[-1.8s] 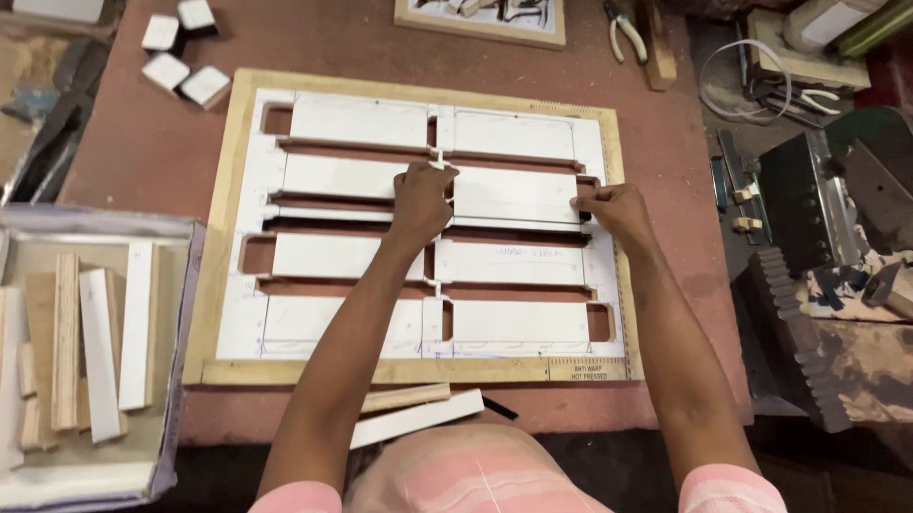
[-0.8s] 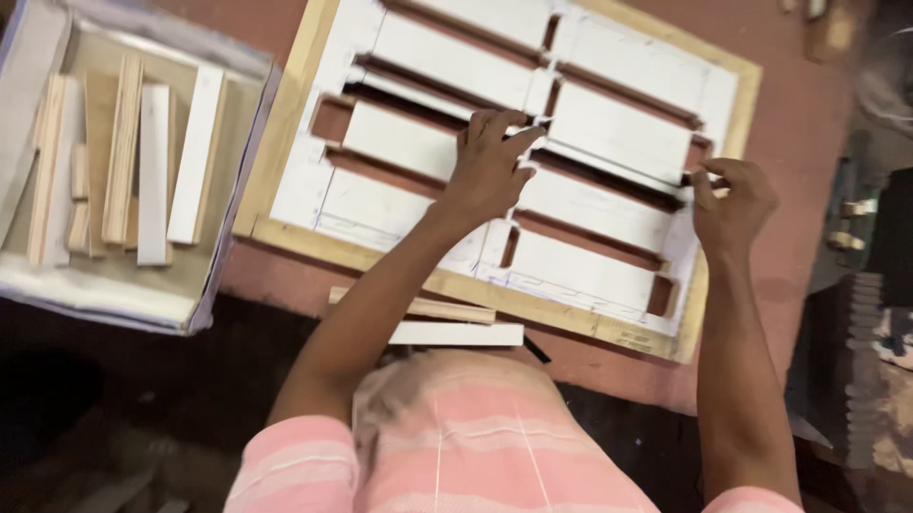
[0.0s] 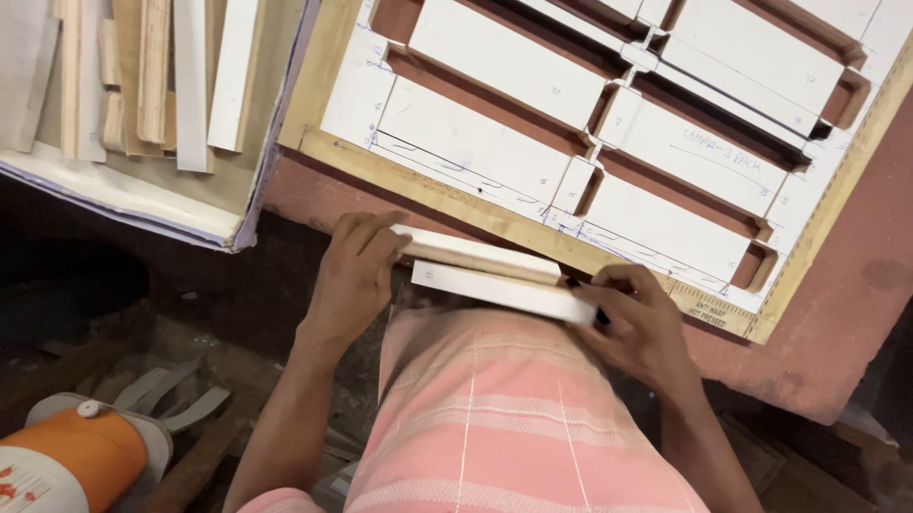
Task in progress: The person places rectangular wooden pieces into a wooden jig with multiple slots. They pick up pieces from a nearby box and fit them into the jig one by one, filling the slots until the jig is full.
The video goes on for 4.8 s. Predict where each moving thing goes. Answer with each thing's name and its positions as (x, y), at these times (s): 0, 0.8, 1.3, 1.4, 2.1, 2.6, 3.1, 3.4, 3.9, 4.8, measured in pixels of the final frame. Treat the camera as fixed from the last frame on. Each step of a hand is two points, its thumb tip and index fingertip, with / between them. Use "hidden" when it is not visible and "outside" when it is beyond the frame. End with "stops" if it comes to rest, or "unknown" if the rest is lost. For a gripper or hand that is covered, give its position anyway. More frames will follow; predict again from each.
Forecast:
white-faced wooden strip: (502, 292) (658, 276) (527, 264) (523, 252) (554, 226) (526, 237) (523, 242) (526, 244) (593, 236) (714, 115)
white-faced wooden strip: (475, 254) (484, 273) stops
left hand: (391, 253)/(402, 238) (429, 274)/(420, 215) (507, 260)/(543, 236) (494, 250)/(533, 226) (530, 226)/(561, 203) (507, 242)/(541, 216) (501, 251)/(539, 223) (514, 249)/(544, 221) (549, 231)/(574, 195) (648, 103)/(670, 79)
right hand: (574, 322)/(581, 291) (608, 289)/(616, 269) (574, 311)/(577, 266) (588, 307)/(600, 262) (590, 274)/(604, 243) (573, 281)/(590, 247) (572, 280)/(584, 247) (577, 279)/(587, 247) (643, 269)/(662, 243) (766, 160)/(791, 133)

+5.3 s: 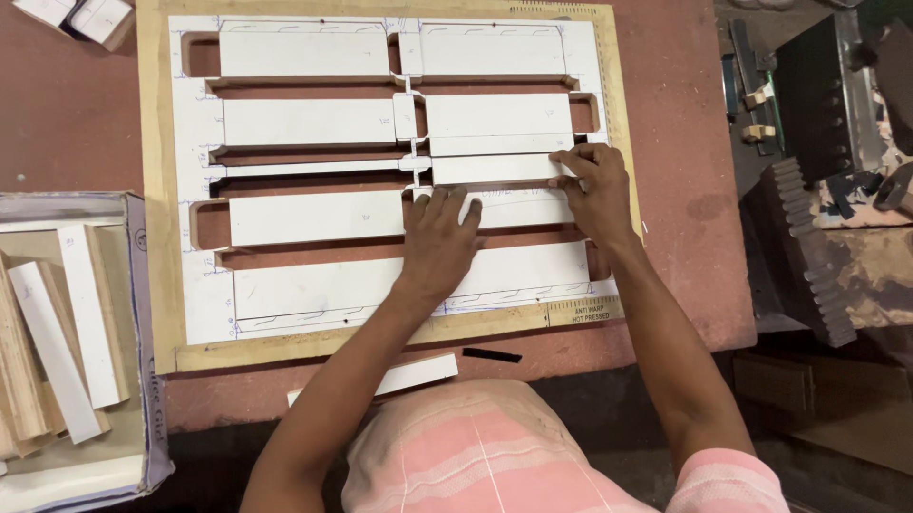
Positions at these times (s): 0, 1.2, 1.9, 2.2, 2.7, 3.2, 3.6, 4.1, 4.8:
white-faced wooden strip: (496, 170) (522, 179) (504, 178) stops
white-faced wooden strip: (388, 379) (388, 379) (388, 379) (388, 379) (388, 379) (388, 379) (375, 384) (384, 379) (310, 329)
left hand: (478, 236)/(474, 208) (465, 224)/(449, 192) (460, 209)/(445, 171) (450, 239)/(428, 196) (450, 237)/(428, 205) (362, 335)/(347, 305) (341, 420)/(312, 378) (318, 407)/(294, 383) (342, 360)/(292, 316)
right hand: (553, 180)/(553, 157) (581, 187)/(582, 164) (560, 193)/(555, 179) (566, 233)/(592, 184) (568, 222)/(588, 198) (560, 223)/(582, 204) (495, 339)/(497, 314) (453, 380)/(447, 347) (426, 406)/(426, 386)

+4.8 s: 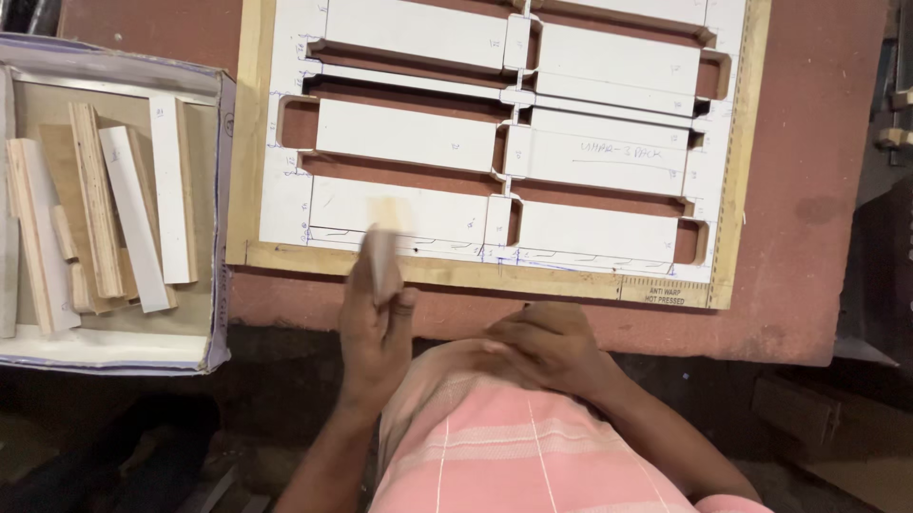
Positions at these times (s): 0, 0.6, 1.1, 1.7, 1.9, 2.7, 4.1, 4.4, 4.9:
white-faced wooden strip: (385, 249) (516, 280) (525, 265) (442, 174) (442, 94) (407, 94) (427, 102) stops
white-faced wooden strip: (173, 188) (173, 188) (173, 188) (173, 188) (173, 188) (173, 188) (173, 188) (173, 188) (87, 113)
left hand: (418, 287)/(376, 231) (484, 293)/(491, 257) (476, 271)/(479, 234) (388, 188)/(362, 142) (396, 168)/(386, 125) (383, 170)/(332, 133) (378, 159)/(333, 121) (231, 171)/(184, 149) (137, 172)/(108, 145)
right hand: (487, 350)/(492, 331) (578, 296)/(580, 260) (599, 289)/(609, 257) (540, 197)/(537, 168) (516, 132)/(520, 104) (473, 118)/(474, 89) (478, 176)/(497, 158) (516, 192)/(527, 164) (588, 210)/(585, 201)

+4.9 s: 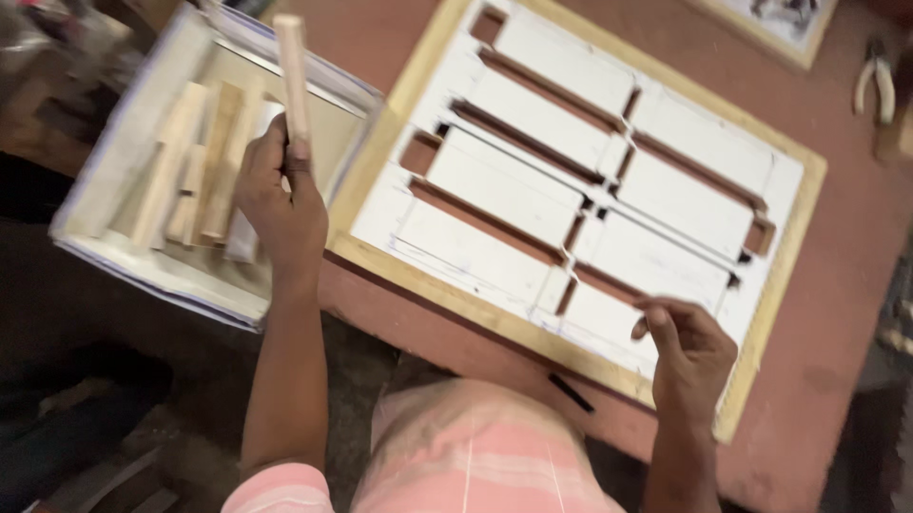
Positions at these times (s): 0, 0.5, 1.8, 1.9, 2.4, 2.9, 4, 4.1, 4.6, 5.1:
white-faced wooden strip: (294, 93) (537, 307) (535, 144) (536, 143) (531, 141) (533, 149) (519, 139) stops
white-faced wooden strip: (247, 214) (247, 214) (247, 214) (247, 214) (247, 214) (247, 214) (247, 214) (247, 214) (259, 152) (306, 163)
white-faced wooden strip: (248, 121) (248, 121) (248, 121) (248, 121) (248, 121) (248, 121) (248, 121) (248, 121) (236, 135) (247, 141)
left hand: (303, 148)/(293, 120) (515, 308)/(546, 287) (531, 140)/(542, 145) (534, 139)/(540, 141) (528, 147)/(540, 135) (529, 143)/(526, 139) (566, 134)/(561, 109) (567, 174)/(570, 121) (282, 187)/(249, 159) (301, 199)/(275, 168)
right hand: (651, 309)/(647, 301) (575, 339)/(586, 307) (619, 345)/(635, 327) (617, 344)/(634, 327) (614, 344)/(632, 325) (600, 292)/(610, 272) (639, 369)/(645, 352) (641, 376)/(642, 359) (620, 355)/(620, 341) (612, 366)/(616, 351)

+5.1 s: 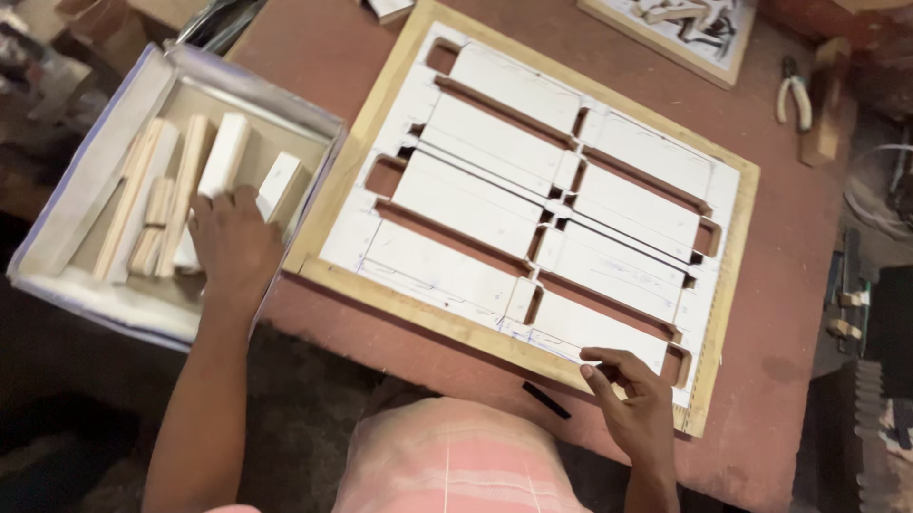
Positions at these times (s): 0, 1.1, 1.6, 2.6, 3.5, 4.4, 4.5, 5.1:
white-faced wooden strip: (275, 192) hidden hidden (241, 164) (507, 117) (509, 117) (503, 119) (505, 107)
white-faced wooden strip: (215, 174) (649, 181) stops
left hand: (272, 227)/(245, 199) (657, 185)/(669, 187) (640, 197)/(660, 188) (231, 195)/(224, 180) (498, 116)/(523, 117) (501, 128)/(518, 120) (500, 137)/(515, 120) (467, 99)/(449, 71)
right hand: (584, 367)/(587, 353) (644, 417)/(648, 401) (672, 427)/(677, 411) (571, 387)/(575, 371) (584, 402)/(590, 387) (558, 144)/(556, 134) (558, 144)/(556, 137) (570, 130)/(574, 127)

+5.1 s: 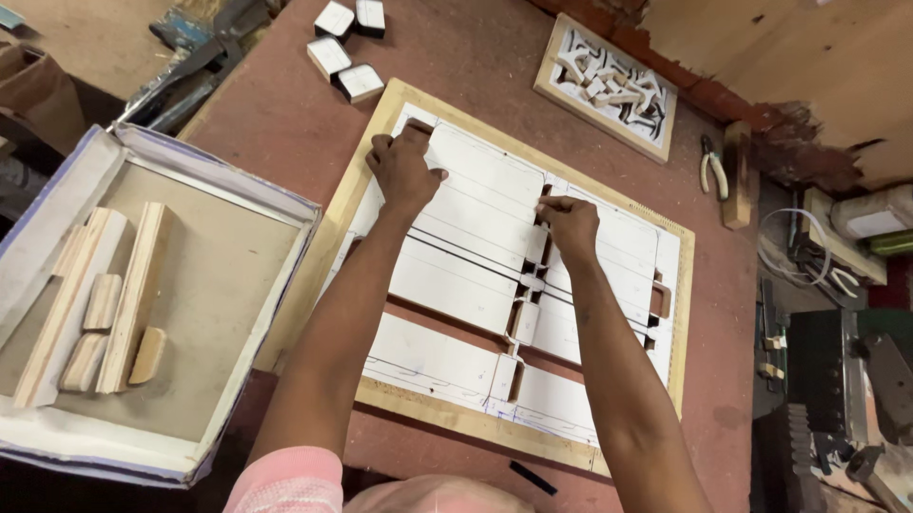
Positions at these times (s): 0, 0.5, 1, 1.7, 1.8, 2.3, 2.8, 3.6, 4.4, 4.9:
plywood strip with tan and white faces: (134, 296) (134, 296) (118, 316) (397, 397) (430, 376) (465, 396) (440, 441) (470, 410) (429, 335) (428, 333)
left hand: (442, 179)/(424, 153) (443, 178)/(431, 138) (205, 269)/(175, 252) (397, 363)/(388, 325) (402, 360)/(400, 335) (409, 367)/(408, 368) (409, 410)/(399, 379) (446, 383)/(439, 379) (375, 321)/(361, 296) (395, 338)/(374, 314)
right hand: (538, 207)/(541, 203) (550, 215)/(544, 208) (551, 389)/(551, 377) (455, 431)/(467, 383) (484, 414)/(475, 378) (524, 431)/(496, 407) outside/(463, 479) (510, 455)/(520, 416) (484, 351)/(483, 331) (500, 360)/(475, 338)

